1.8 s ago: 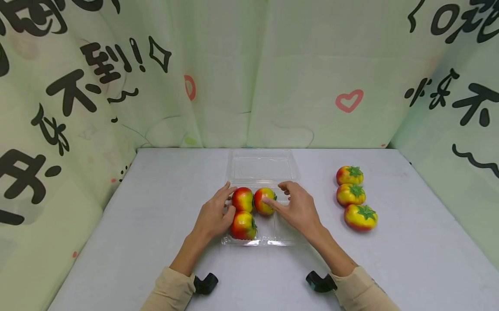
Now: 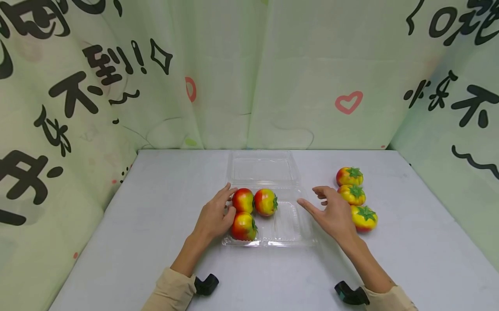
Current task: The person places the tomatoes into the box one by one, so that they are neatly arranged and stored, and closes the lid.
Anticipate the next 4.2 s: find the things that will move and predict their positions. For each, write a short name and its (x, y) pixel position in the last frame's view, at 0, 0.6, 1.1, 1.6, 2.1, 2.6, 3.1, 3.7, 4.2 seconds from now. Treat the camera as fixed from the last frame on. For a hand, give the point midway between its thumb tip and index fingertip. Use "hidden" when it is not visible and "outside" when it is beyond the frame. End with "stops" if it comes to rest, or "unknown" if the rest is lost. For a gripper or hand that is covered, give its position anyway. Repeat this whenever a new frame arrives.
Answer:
red and yellow tomato: (363, 219) (363, 219) (363, 219) (363, 219) (359, 216) (365, 217) (370, 218) (355, 209) (346, 206)
right hand: (312, 196) (325, 196) (336, 196) (347, 197) (355, 204) (363, 210) (369, 214) (355, 209) (347, 206)

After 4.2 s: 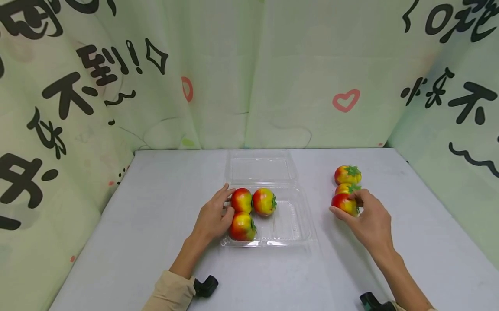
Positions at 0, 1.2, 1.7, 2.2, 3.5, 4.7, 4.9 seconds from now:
red and yellow tomato: (345, 206) (324, 198) (315, 198) (307, 199) (278, 217) (266, 224) (267, 224)
right hand: (345, 204) (327, 195) (317, 195) (309, 196) (280, 215) (269, 222) (272, 220)

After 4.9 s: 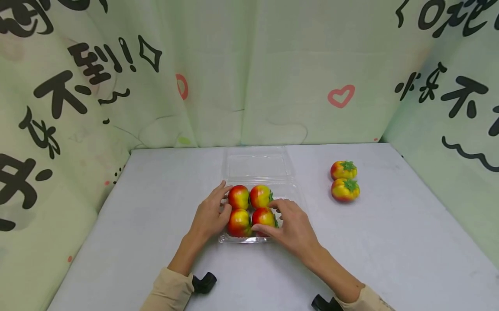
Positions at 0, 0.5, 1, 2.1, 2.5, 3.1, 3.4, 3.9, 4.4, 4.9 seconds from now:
right hand: (269, 216) (285, 210) (297, 202) (315, 192) (321, 189) (330, 186) (333, 185) (338, 184) (340, 184) (348, 186)

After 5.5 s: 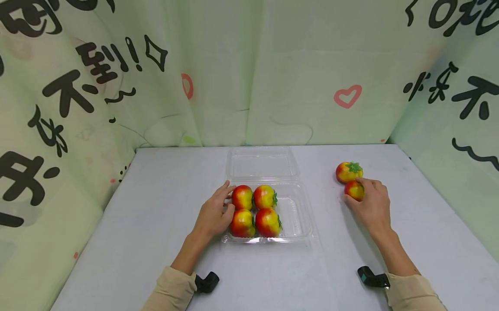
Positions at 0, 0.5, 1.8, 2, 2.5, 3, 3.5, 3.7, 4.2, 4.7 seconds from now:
red and yellow tomato: (355, 191) (351, 190) (334, 184) (330, 183) (320, 180) (309, 180) (299, 184) (297, 186) (291, 190) (289, 195)
right hand: (355, 188) (351, 186) (334, 182) (331, 181) (321, 179) (310, 179) (301, 183) (299, 185) (294, 188) (291, 192)

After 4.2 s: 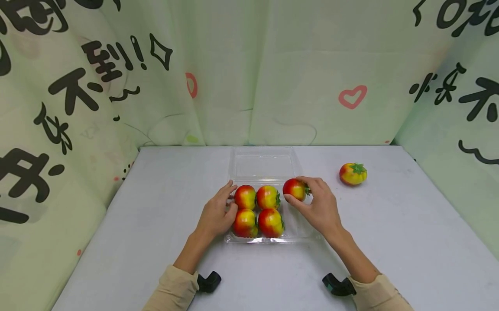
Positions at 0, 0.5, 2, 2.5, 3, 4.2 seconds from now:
right hand: (297, 188) (294, 193) (307, 187) (316, 185) (324, 183) (338, 174)

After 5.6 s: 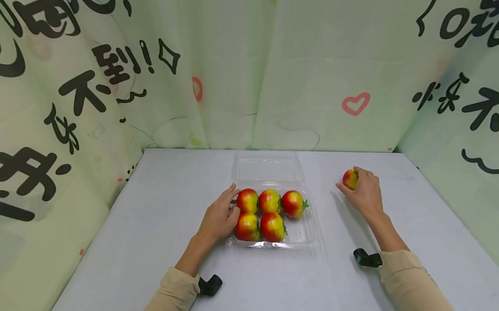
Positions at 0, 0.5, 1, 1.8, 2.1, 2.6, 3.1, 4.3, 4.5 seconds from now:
red and yellow tomato: (352, 179) (355, 179) (358, 179) (358, 181) (354, 183) (346, 183) (342, 185) (331, 190) (328, 190)
right hand: (352, 177) (356, 178) (360, 178) (361, 180) (358, 182) (351, 183) (347, 184) (334, 189) (332, 191)

